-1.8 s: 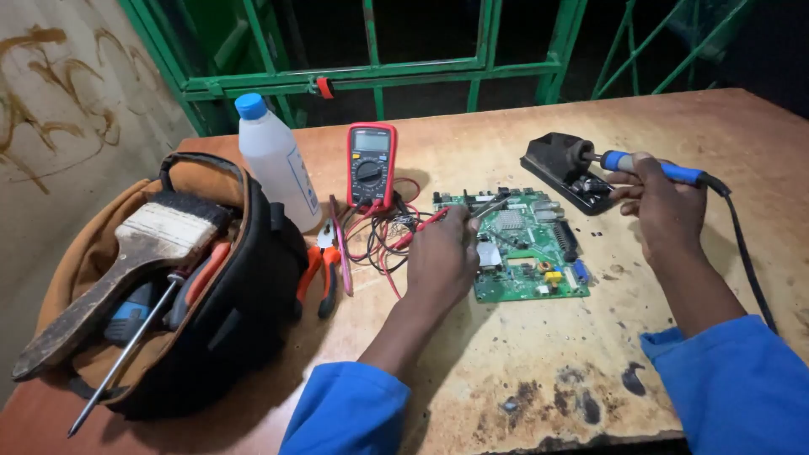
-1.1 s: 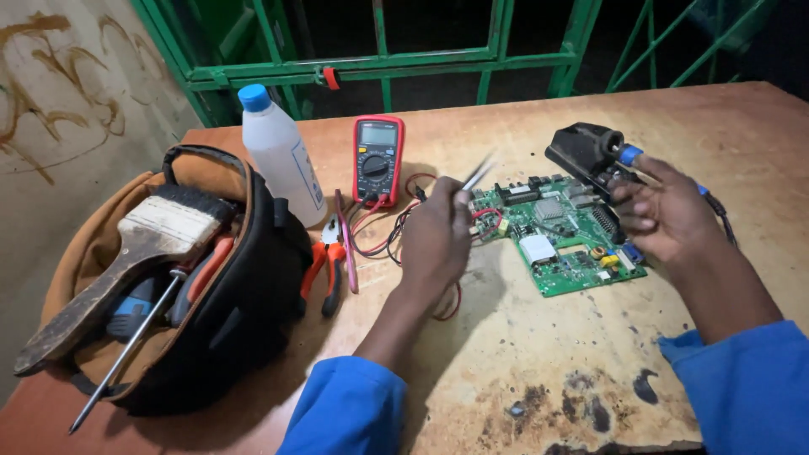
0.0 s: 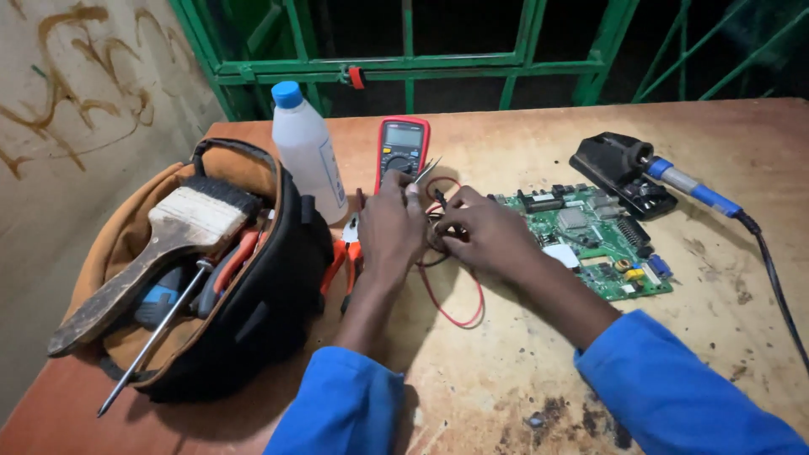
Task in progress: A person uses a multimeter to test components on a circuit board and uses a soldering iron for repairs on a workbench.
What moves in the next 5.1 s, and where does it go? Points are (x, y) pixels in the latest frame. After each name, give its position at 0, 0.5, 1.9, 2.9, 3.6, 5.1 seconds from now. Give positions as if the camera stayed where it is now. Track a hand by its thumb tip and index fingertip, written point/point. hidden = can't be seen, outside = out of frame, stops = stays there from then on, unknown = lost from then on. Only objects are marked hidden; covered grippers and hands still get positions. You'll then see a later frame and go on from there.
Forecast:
metal tweezers: (422, 177) (437, 175) hidden hidden (420, 217) (420, 217)
red multimeter probe: (511, 224) (511, 224) (489, 223) (440, 161) (506, 199) (566, 221)
black multimeter probe: hidden (486, 203) (524, 206) (504, 212) (651, 196) (629, 211)
left hand: (410, 188)/(412, 185) (426, 191)/(432, 185) (467, 232)/(463, 230) (425, 182)/(438, 164) (509, 204)/(510, 194) (554, 231)/(556, 223)
right hand: (443, 242)/(439, 232) (506, 175)/(514, 188) (544, 179)/(517, 164) (501, 228)/(486, 220) (647, 175)/(615, 182) (599, 216)/(598, 225)

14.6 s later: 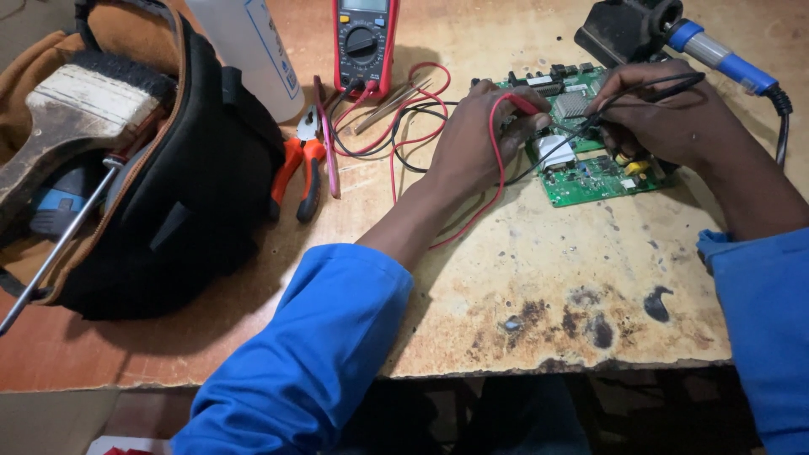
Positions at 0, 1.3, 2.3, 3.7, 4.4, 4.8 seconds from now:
left hand: (550, 118)/(545, 114) (550, 120)/(546, 114) (548, 120)/(546, 114) (548, 118)/(547, 109) (553, 114)/(550, 112) (551, 118)/(556, 102)

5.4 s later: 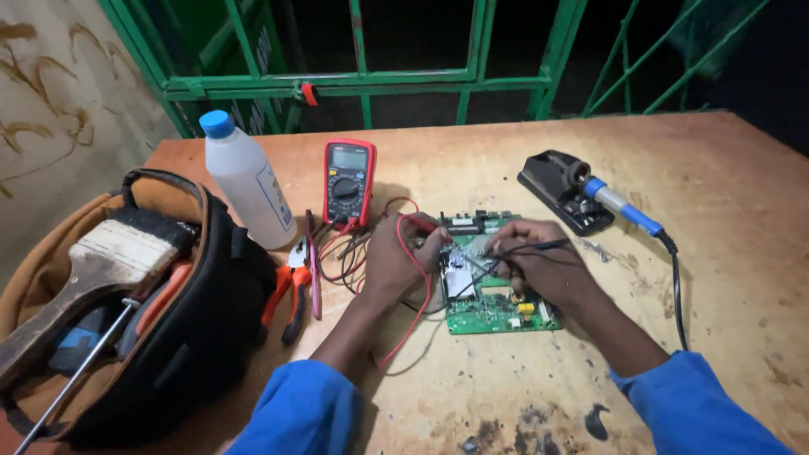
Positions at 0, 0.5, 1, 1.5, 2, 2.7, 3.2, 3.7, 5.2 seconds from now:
red multimeter probe: (427, 226) (416, 232) (424, 238) (420, 236) (417, 232) (419, 230) (423, 237) (421, 235) (400, 229)
black multimeter probe: (533, 246) (522, 243) (516, 255) (513, 255) (500, 246) (499, 247) (498, 252) (497, 252) (485, 244)
left hand: (447, 236)/(443, 231) (432, 230)/(431, 230) (447, 236)/(442, 229) (446, 233)/(440, 226) (438, 230)/(438, 227) (436, 227)/(436, 224) (441, 235)/(442, 232) (441, 233)/(440, 232) (413, 227)/(410, 226)
right hand: (497, 246)/(489, 248) (493, 236)/(487, 233) (490, 253)/(493, 252) (490, 260)/(491, 256) (484, 245)/(473, 240) (483, 248)/(473, 240) (482, 251)/(471, 243) (481, 249)/(471, 243) (482, 243)/(462, 233)

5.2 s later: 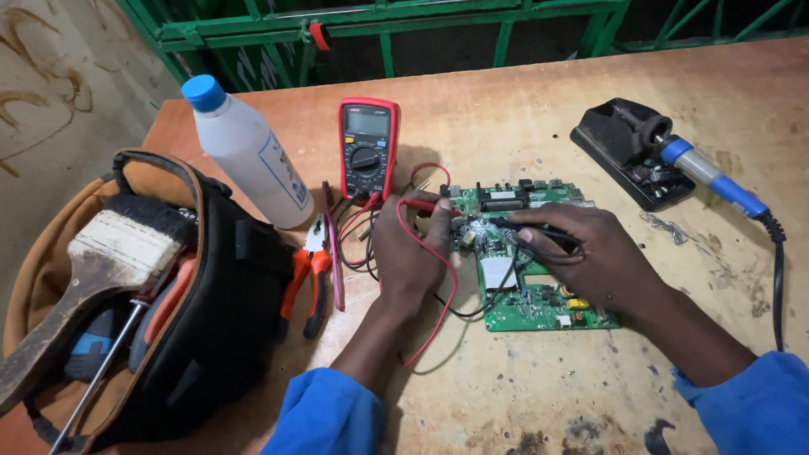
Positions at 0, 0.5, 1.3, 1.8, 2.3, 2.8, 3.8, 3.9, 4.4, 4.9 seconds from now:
red multimeter probe: (430, 207) (430, 207) (433, 204) (431, 205) (434, 203) (436, 202) (360, 165) (334, 154) (345, 160) (357, 165)
black multimeter probe: (533, 229) (530, 230) (512, 227) (507, 227) (509, 229) (605, 163) (552, 199) (525, 175) (423, 127) (430, 133)
red digital multimeter: (368, 150) (368, 150) (368, 150) (368, 150) (368, 150) (368, 150) (368, 150) (368, 157) (388, 149) (398, 148)
left hand: (445, 205)/(441, 203) (444, 206)/(442, 204) (447, 199)/(454, 195) (447, 200)/(450, 196) (448, 204)/(445, 198) (458, 206)/(458, 198) (369, 157)/(378, 140) (338, 157)/(336, 131) (358, 159)/(341, 136) (374, 169)/(360, 141)
right hand: (530, 228)/(505, 215) (521, 228)/(500, 215) (508, 231)/(493, 219) (509, 237)/(493, 220) (509, 234)/(489, 216) (583, 181)/(587, 181) (534, 198)/(515, 187) (494, 177)/(488, 161) (382, 133)/(402, 108) (378, 139)/(410, 120)

